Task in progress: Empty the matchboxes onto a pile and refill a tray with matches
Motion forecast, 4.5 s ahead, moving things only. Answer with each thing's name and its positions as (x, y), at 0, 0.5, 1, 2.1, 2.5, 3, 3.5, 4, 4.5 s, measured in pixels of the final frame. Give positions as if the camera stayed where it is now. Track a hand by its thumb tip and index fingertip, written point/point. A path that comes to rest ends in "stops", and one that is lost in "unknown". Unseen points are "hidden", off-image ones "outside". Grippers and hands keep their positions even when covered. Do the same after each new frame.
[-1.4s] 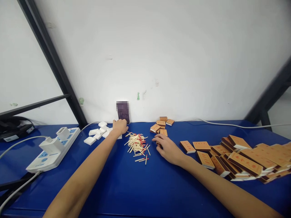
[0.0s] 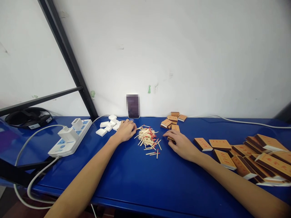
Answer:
orange matchbox: hidden (171, 139) (174, 140) (177, 140) (177, 140) (177, 140) (177, 140) (173, 138) (166, 136)
left hand: (136, 129)/(135, 130) (142, 125)/(145, 123) (145, 126)/(147, 126) (146, 130)/(148, 134) (146, 131)/(148, 135) (147, 130)/(148, 133) (147, 129)/(149, 130) (152, 140)/(153, 132) (153, 142)/(156, 131)
right hand: (170, 139)/(163, 137) (169, 139)/(163, 135) (169, 141)/(164, 131) (154, 148)/(152, 148) (153, 142)/(152, 142) (152, 141)/(151, 141) (157, 140)/(155, 141) (171, 138)/(167, 133) (165, 131)/(169, 131)

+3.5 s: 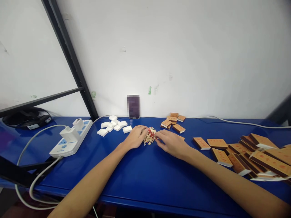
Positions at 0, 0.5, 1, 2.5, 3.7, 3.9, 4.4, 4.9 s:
pile of red-tipped matches: (150, 136) (151, 136) (154, 136) (154, 141) stops
orange matchbox: (181, 137) (173, 137) (167, 135) (168, 126) (166, 123) stops
orange matchbox: (201, 144) (201, 144) (201, 144) (201, 144) (171, 133) (165, 132) (161, 133) (159, 134)
white matchbox tray: hidden hidden hidden (151, 136) (127, 129) stops
left hand: (148, 129)/(149, 130) (153, 139)/(154, 131) (153, 141)/(157, 131) (153, 139)/(151, 136) (152, 132)/(152, 129) (164, 137)/(164, 130) (160, 152)/(160, 129) (155, 138)/(156, 130)
right hand: (157, 140)/(156, 140) (171, 138)/(167, 133) (166, 131)/(169, 131) (170, 127)/(170, 126) (172, 126)/(174, 128) (168, 128)/(169, 130) (165, 133)/(168, 133) (162, 132)/(161, 133)

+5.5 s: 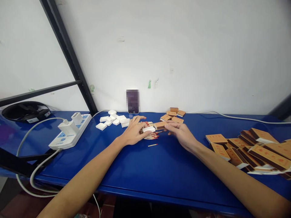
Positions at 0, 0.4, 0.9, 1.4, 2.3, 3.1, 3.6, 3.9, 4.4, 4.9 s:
dark smartphone: (133, 101) (133, 101) (133, 101) (133, 101) (133, 100) (139, 99) stops
orange matchbox: (161, 126) (179, 115) (181, 112) stops
orange matchbox: (216, 139) (216, 139) hidden hidden (187, 135) (181, 135) (172, 129) (165, 128) (170, 123) (171, 122)
white matchbox tray: (150, 129) (140, 118) (138, 118) (137, 118) hidden hidden hidden hidden hidden hidden
left hand: (151, 131)/(148, 130) (141, 120)/(139, 117) (151, 144)/(153, 122) (138, 123)/(140, 120) (137, 101)/(123, 96) (145, 102)/(132, 95) (141, 100)/(132, 93) (136, 107)/(135, 102) (146, 102)/(132, 98) (145, 102)/(131, 97)
right hand: (165, 124)/(164, 130) (177, 118)/(182, 112) (187, 118)/(187, 118) (198, 139)/(192, 132) (185, 138)/(182, 131) (184, 138)/(179, 135) (170, 134)/(166, 127) (159, 133)/(159, 126) (163, 127)/(164, 121) (164, 126)/(164, 123)

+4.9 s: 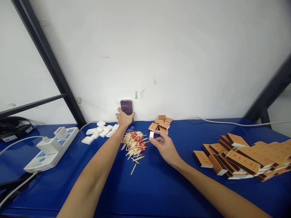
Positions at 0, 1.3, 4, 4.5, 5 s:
orange matchbox: (154, 134) (140, 136) hidden hidden hidden
orange matchbox: (203, 159) (203, 159) (176, 166) (153, 147) (147, 136)
white matchbox tray: hidden (131, 138) (115, 129) stops
left hand: (134, 112)/(120, 108) (133, 139)/(135, 138) unknown
right hand: (149, 137)/(151, 133) (143, 133)/(139, 137) (170, 169)/(168, 164) (153, 147)/(155, 142) (148, 133)/(150, 135)

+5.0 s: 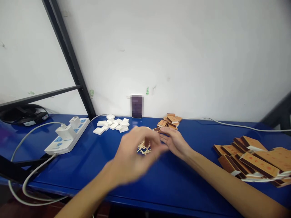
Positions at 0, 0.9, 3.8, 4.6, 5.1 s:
orange matchbox: (158, 130) (155, 131) (183, 129) stops
white matchbox tray: hidden (145, 132) (123, 120) stops
stack of orange matchboxes: (259, 161) (259, 161) (257, 163) (256, 169) (256, 169)
small bunch of orange matchboxes: hidden hidden (235, 141) (211, 143) (194, 145)
right hand: (160, 128)/(161, 130) (159, 132)/(158, 134) outside/(289, 149) unknown

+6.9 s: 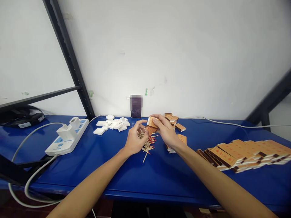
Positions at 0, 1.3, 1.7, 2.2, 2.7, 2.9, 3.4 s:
orange matchbox: (153, 122) (146, 121) (144, 120) (144, 120) (143, 120) (141, 119) (144, 122)
orange matchbox: (151, 130) (145, 130) (144, 129) (144, 129) (145, 129) (146, 128) (149, 127)
left hand: (147, 132)/(147, 122) (145, 122)/(142, 121) (142, 121)/(141, 121) (142, 121)/(142, 121) (143, 122)/(140, 120) (141, 121)/(138, 120) (143, 124)/(141, 121)
right hand: (153, 119)/(149, 117) (148, 126)/(155, 119) (146, 128)/(150, 121) (147, 129)/(148, 121) (146, 133)/(149, 124) (148, 133)/(149, 124) (151, 127)/(152, 122)

